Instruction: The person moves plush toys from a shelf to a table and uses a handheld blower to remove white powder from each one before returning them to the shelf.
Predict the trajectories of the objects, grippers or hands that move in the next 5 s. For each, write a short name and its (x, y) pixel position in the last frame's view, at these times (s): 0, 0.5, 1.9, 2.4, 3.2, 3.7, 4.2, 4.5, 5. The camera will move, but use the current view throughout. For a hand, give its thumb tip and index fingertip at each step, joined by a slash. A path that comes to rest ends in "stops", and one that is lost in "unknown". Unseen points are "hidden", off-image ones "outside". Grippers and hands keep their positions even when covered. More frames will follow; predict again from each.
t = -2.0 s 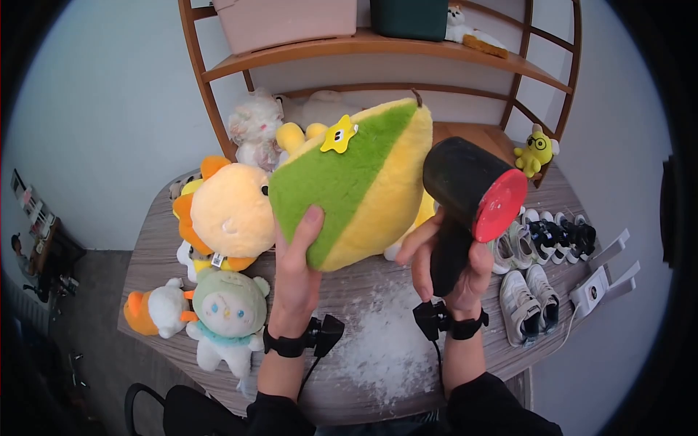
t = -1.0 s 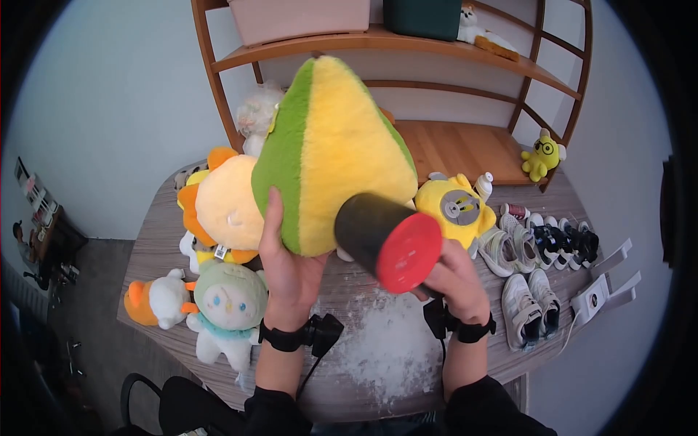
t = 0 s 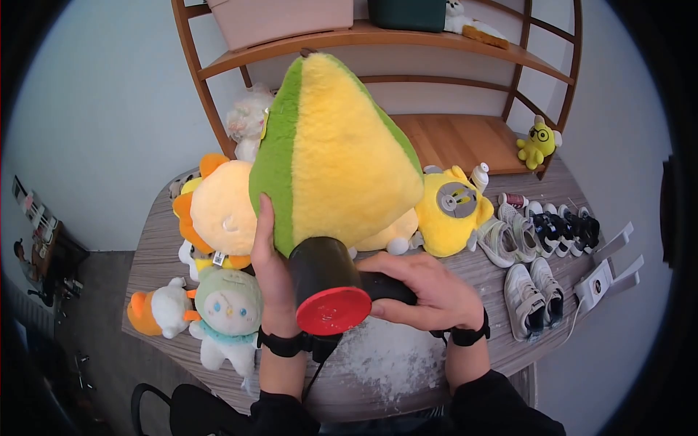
green and yellow pyramid plush: (330, 155) (319, 156) (253, 158) (347, 165) (520, 119) (505, 114) stops
black and red handheld blower: (335, 286) (350, 285) (320, 273) (333, 278) stops
left hand: (260, 200)/(302, 179) (242, 207)/(287, 178) (193, 217)/(224, 180) (363, 240)/(279, 188) (357, 255)/(338, 201) (353, 231)/(311, 189) (356, 247)/(335, 199) (373, 264)/(359, 212) (384, 287)/(369, 227)
right hand: (372, 312)/(359, 271) (387, 310)/(374, 268) (348, 291)/(340, 266) (403, 253)/(379, 191) (516, 129)/(536, 131) (502, 128)/(520, 125) (515, 130)/(519, 126) (506, 168)/(513, 177) (473, 206)/(484, 204)

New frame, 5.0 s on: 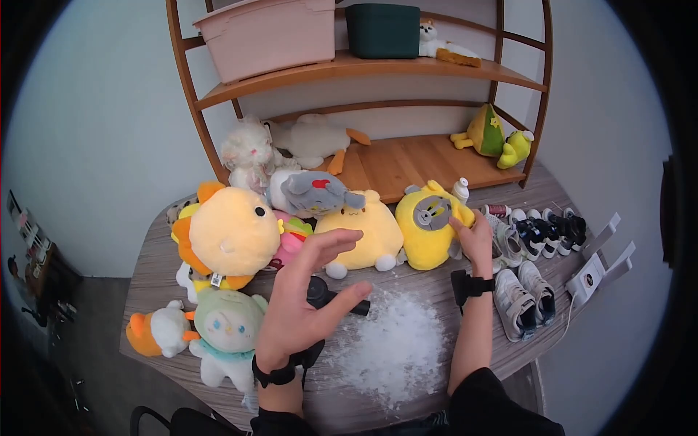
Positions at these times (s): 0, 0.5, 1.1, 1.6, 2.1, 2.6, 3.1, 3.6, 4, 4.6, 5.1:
black and red handheld blower: (325, 294) (325, 294) (325, 294) (322, 290) (435, 174) (430, 175) (395, 192) (406, 182) (392, 190) (358, 224) (331, 280)
yellow plush with gray cat face: (431, 223) (403, 239) (280, 181) (249, 178) (296, 185) (315, 189) (323, 198) (335, 211) (332, 219) (317, 205) (320, 193)
left hand: (368, 288)/(352, 237) (375, 278)/(319, 203) (252, 231)/(237, 208) (204, 238)/(210, 209) (236, 227)/(249, 201) (263, 222)/(267, 203) (292, 221)/(283, 202) (321, 227)/(297, 199) (324, 233)/(300, 200) (303, 221)/(287, 199) (261, 223)/(283, 207)
right hand: (454, 218)/(464, 216) (457, 201)/(453, 184) (373, 241)/(373, 234) (340, 304)/(341, 286) (448, 192)/(419, 190) (443, 196)/(424, 185) (425, 208)/(389, 199) (425, 205)/(394, 198) (419, 206)/(385, 203) (385, 244)/(360, 224) (364, 295)/(349, 269)

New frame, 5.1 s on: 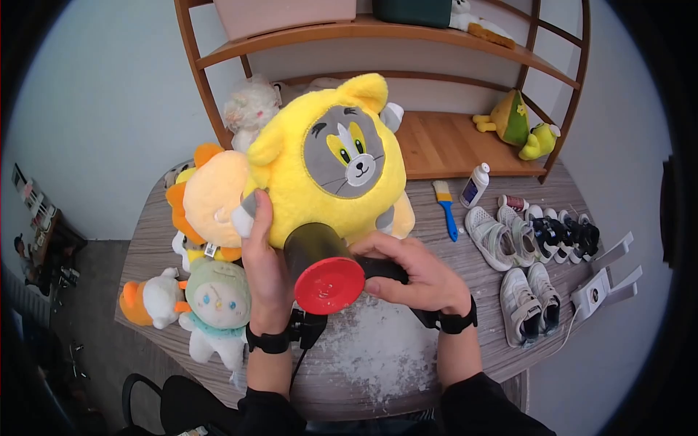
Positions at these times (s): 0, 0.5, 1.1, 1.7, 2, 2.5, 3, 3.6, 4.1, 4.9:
black and red handheld blower: (329, 269) (349, 248) (417, 201) (428, 196) (431, 189) (449, 181) (452, 180) (458, 191) (457, 175) (476, 171)
yellow plush with gray cat face: (327, 163) (318, 160) (296, 166) (302, 169) (310, 177) (314, 186) (352, 187) (352, 185) (342, 185) (337, 187)
left hand: (254, 195)/(282, 177) (246, 198)/(261, 174) (214, 207)/(232, 179) (221, 212)/(235, 183) (228, 214)/(240, 187) (274, 211)/(259, 171) (317, 224)/(308, 179) (330, 235)/(341, 199) (332, 247)/(347, 220) (285, 233)/(249, 190)
right hand: (366, 290)/(352, 256) (383, 269)/(366, 240) (447, 226)/(419, 192) (458, 219)/(425, 200) (463, 212)/(429, 198) (477, 208)/(438, 190) (479, 208)/(432, 191) (487, 223)/(442, 202) (485, 200)/(444, 186) (499, 198)/(451, 186)

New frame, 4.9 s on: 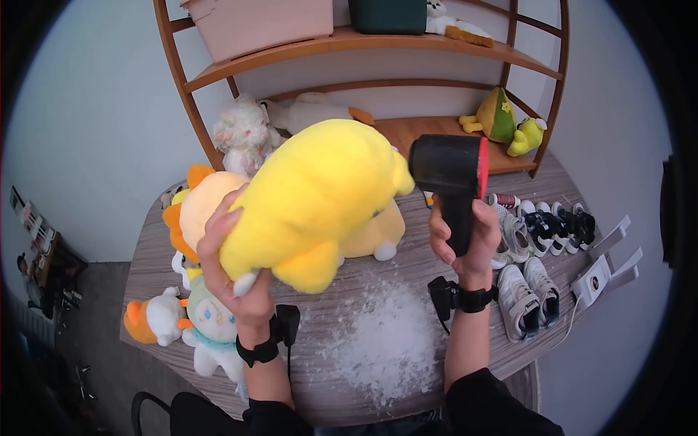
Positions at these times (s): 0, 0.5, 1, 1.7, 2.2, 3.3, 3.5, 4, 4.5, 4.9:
black and red handheld blower: (450, 174) (442, 217) (444, 173) (385, 236) (406, 211) (417, 170) (410, 156) (448, 162) (416, 172) (319, 261)
yellow plush with gray cat face: (316, 202) (320, 205) (326, 226) (320, 234) (322, 221) (335, 201) (342, 212) (320, 173) (300, 171) (291, 164)
left hand: (271, 247)/(236, 210) (244, 224)/(241, 194) (269, 224)/(262, 194) (322, 235)/(302, 198) (339, 256)/(324, 210) (282, 220)/(258, 187) (289, 229)/(261, 185) (262, 211)/(263, 187) (268, 215)/(257, 186) (253, 209)/(272, 190)
right hand: (479, 198)/(431, 191) (464, 242)/(432, 203) (471, 204)/(434, 184) (419, 262)/(398, 234) (440, 242)/(404, 211) (445, 203)/(402, 188) (443, 205)/(403, 194) (469, 187)/(430, 173) (434, 201)/(405, 179) (356, 275)/(339, 252)

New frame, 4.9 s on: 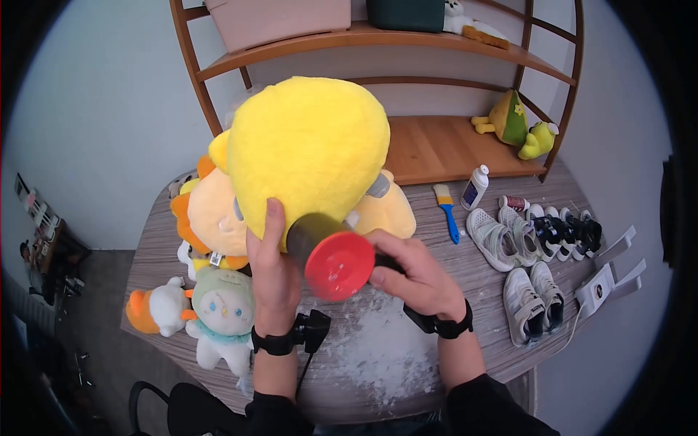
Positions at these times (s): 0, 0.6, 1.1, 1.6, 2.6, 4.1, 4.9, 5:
black and red handheld blower: (334, 256) (464, 166) (368, 235) (388, 237) (456, 178) (413, 205) (434, 186) (447, 175)
yellow plush with gray cat face: (308, 156) (335, 171) (321, 157) (331, 165) (325, 197) (326, 179) (305, 161) (334, 169)
left hand: (268, 201)/(286, 182) (303, 221)/(291, 181) (265, 206)/(284, 181) (261, 211)/(269, 180) (288, 241)/(257, 196) (306, 229)/(278, 187) (271, 234)/(241, 209) (298, 242)/(293, 222)
right hand: (371, 272)/(354, 248) (484, 199)/(450, 175) (397, 261)/(378, 233) (416, 262)/(398, 226) (483, 200)/(429, 208) (439, 234)/(406, 208) (463, 209)/(407, 205) (467, 197)/(413, 193)

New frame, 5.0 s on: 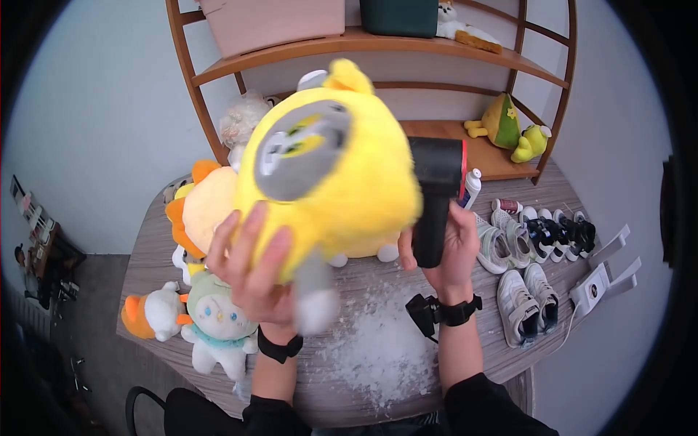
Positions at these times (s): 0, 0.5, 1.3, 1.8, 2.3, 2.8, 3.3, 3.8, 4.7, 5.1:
black and red handheld blower: (437, 180) (458, 169) (449, 170) (408, 197) (367, 238) (309, 286) (318, 282) stops
yellow plush with gray cat face: (327, 174) (372, 185) (307, 192) (306, 191) (231, 181) (242, 183) (301, 188) (517, 142) (502, 137) (502, 137)
left hand: (293, 246)/(288, 227) (352, 266)/(339, 227) (295, 216)/(260, 187) (300, 225)/(264, 192) (190, 230)/(196, 207) (188, 231)/(202, 205) (268, 223)/(253, 195) (299, 213)/(292, 188) (279, 208)/(278, 195) (316, 227)/(303, 206)
right hand: (459, 200)/(405, 197) (447, 196)/(427, 184) (469, 202)/(425, 188) (431, 233)/(399, 206) (388, 268)/(394, 232) (338, 302)/(329, 278) (351, 260)/(361, 205) (531, 163)/(543, 160) (533, 136)/(540, 136) (393, 214)/(417, 199)

